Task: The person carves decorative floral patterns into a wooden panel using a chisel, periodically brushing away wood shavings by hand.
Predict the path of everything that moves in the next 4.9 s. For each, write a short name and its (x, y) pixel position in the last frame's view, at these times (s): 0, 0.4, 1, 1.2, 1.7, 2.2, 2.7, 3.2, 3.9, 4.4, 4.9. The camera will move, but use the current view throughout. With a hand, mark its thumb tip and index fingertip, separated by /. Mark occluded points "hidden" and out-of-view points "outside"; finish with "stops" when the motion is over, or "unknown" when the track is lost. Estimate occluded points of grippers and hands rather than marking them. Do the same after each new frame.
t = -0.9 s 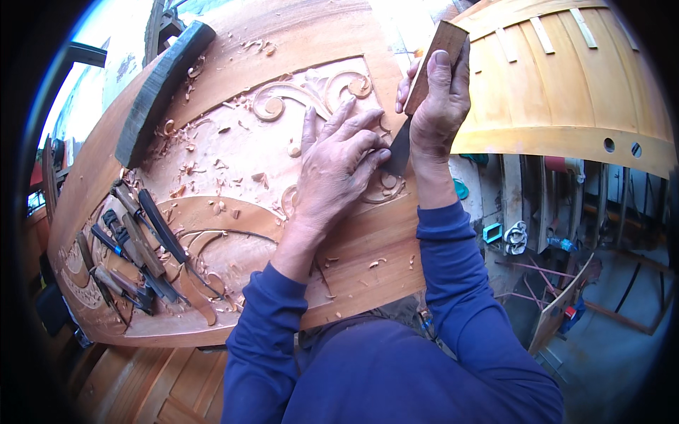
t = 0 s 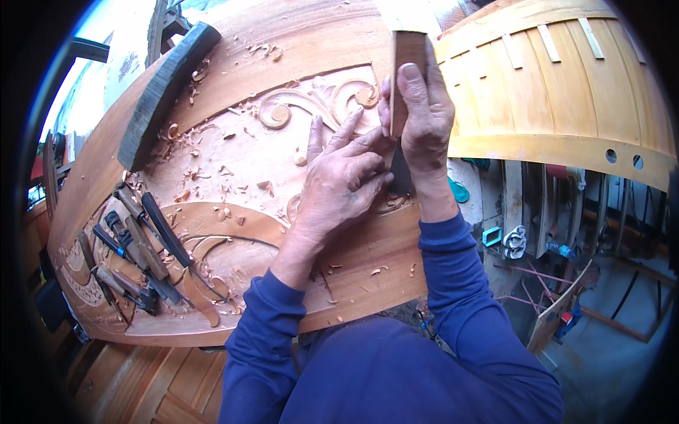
wide chisel with a blocky wooden handle: (406, 101) (401, 105) (484, 135) (492, 166) (492, 182) (496, 181) (500, 205) (503, 208) (485, 231) (465, 249) (482, 273)
bunch of carving chisels: (145, 240) (145, 240) (145, 240) (145, 240) (145, 240) (145, 240) (145, 240) (145, 240) (145, 241) (136, 230) (129, 251)
left hand: (385, 180)/(378, 169) (385, 184)/(379, 172) (331, 137)/(321, 97) (319, 135)/(302, 101) (414, 241)/(407, 221) (368, 207)/(336, 186) (395, 237)/(386, 213) (410, 272)/(395, 250) (196, 198)/(157, 189) (165, 201)/(141, 189) (191, 201)/(158, 181)
right hand: (404, 72)/(414, 38) (405, 76)/(411, 37) (512, 117)/(492, 100) (513, 163)/(518, 130) (516, 185)/(520, 155) (519, 185)/(529, 150) (519, 222)/(525, 190) (520, 219)/(526, 193) (507, 261)/(502, 213) (456, 301)/(464, 246) (475, 307)/(470, 259)

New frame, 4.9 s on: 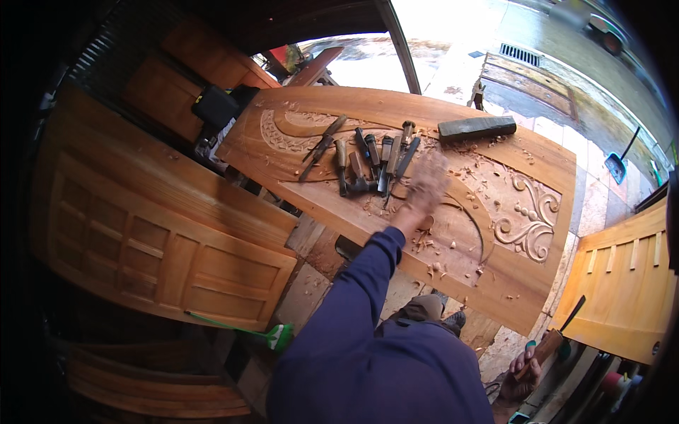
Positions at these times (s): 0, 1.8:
wide chisel with a blocky wooden handle: (551, 341) (521, 292)
left hand: (450, 181)/(446, 156) (487, 218)/(488, 195)
right hand: (535, 359)/(546, 335) (507, 284)/(528, 280)

